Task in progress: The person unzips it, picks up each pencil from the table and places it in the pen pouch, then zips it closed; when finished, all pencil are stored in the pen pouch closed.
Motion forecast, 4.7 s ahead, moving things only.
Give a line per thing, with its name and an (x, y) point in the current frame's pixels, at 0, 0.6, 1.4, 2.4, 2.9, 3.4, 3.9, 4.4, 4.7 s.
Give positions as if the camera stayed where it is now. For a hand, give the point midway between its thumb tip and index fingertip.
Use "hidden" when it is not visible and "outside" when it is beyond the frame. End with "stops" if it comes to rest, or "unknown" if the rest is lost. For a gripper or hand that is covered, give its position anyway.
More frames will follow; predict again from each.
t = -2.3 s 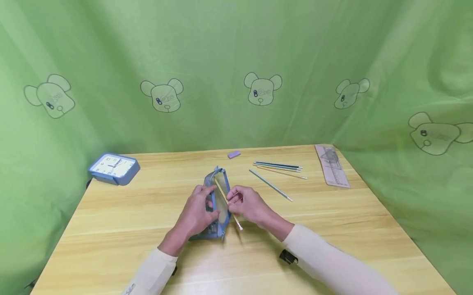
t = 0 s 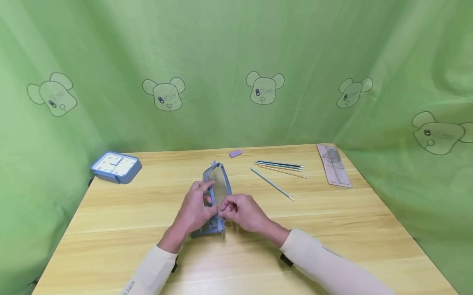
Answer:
blue pencil: (272, 184) (272, 184) (268, 185) (265, 196) (245, 197) (225, 198) (219, 204) (221, 207) (222, 202)
right hand: (232, 213) (266, 188) (283, 189) (280, 202) (261, 203) (240, 203) (233, 203) (235, 209) (234, 205)

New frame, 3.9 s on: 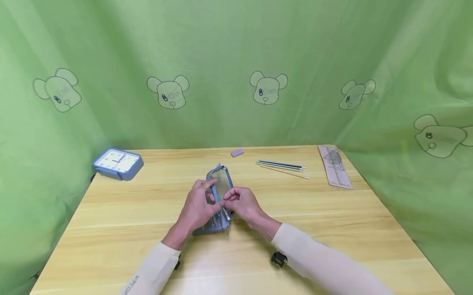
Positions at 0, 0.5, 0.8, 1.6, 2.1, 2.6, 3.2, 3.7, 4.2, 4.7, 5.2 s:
yellow pencil: (285, 172) (285, 172) (285, 172) (285, 172) (283, 172) (282, 177) (275, 197) (270, 201) (267, 199) (248, 207) (229, 208)
right hand: (234, 202) (236, 208) (236, 204) (272, 192) (293, 175) (292, 176) (284, 195) (279, 197) (277, 195) (257, 201) (238, 198)

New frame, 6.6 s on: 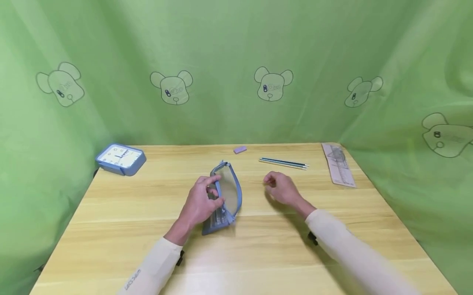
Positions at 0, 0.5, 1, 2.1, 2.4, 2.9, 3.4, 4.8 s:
yellow pencil: (283, 166) (283, 166) (281, 171) (266, 188) (266, 187) (245, 197) (233, 206) hidden
left hand: (234, 188) (235, 189) (234, 190) (235, 190) (234, 189) (235, 190) (242, 194) (235, 188)
right hand: (276, 184) (296, 167) (293, 170) (279, 191) (278, 190) (259, 200) (242, 199) (295, 163)

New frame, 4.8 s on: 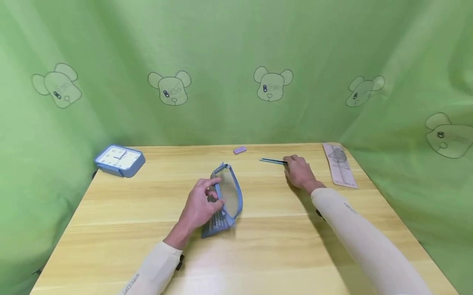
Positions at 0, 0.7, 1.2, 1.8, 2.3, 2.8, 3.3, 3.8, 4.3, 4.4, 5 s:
blue pencil: (283, 164) (279, 173) (272, 187) (266, 192) (266, 192) (258, 193) (241, 202) hidden hidden hidden hidden
left hand: (234, 190) (233, 190) (234, 191) (234, 191) (234, 190) (234, 190) (241, 196) (244, 194) (237, 190) stops
right hand: (295, 163) (291, 175) (283, 190) (276, 191) (275, 192) (269, 190) (251, 198) (237, 193) (275, 175) (288, 170) (297, 164)

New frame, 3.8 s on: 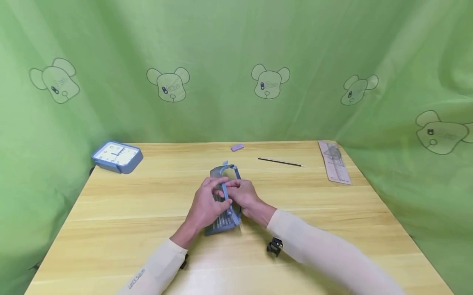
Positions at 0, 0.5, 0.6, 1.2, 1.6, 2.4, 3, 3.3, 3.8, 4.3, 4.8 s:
black pencil: (282, 162) (282, 162) (282, 162) (281, 163) (278, 170) (266, 182) (250, 192) (237, 192) hidden hidden hidden
left hand: (241, 189) (235, 185) (235, 185) (233, 186) (234, 187) (234, 187) (234, 186) (239, 189) (238, 188) (237, 190) (232, 191)
right hand: (234, 188) (272, 171) (284, 167) (293, 161) (289, 172) (277, 182) (263, 193) (250, 192) (239, 188) (271, 175) (266, 189)

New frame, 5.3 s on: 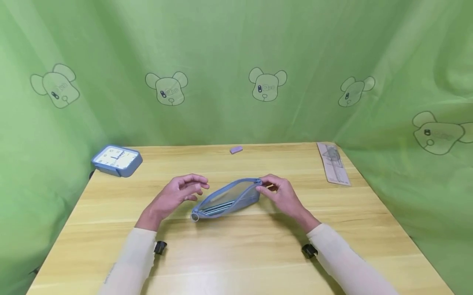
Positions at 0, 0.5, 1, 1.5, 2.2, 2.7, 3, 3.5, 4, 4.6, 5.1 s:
blue mesh pen pouch: (228, 199) (235, 192) (234, 191) (234, 190) (238, 190) (238, 190) (239, 190) (239, 190) (236, 191) stops
left hand: (216, 185) (219, 198) (216, 190) (217, 189) (219, 190) (222, 190) (222, 188) (221, 189) (217, 188) stops
right hand: (267, 186) (274, 182) (277, 182) (266, 175) (215, 195) (225, 184) (226, 185) (230, 186) (247, 185) (286, 184) (292, 181)

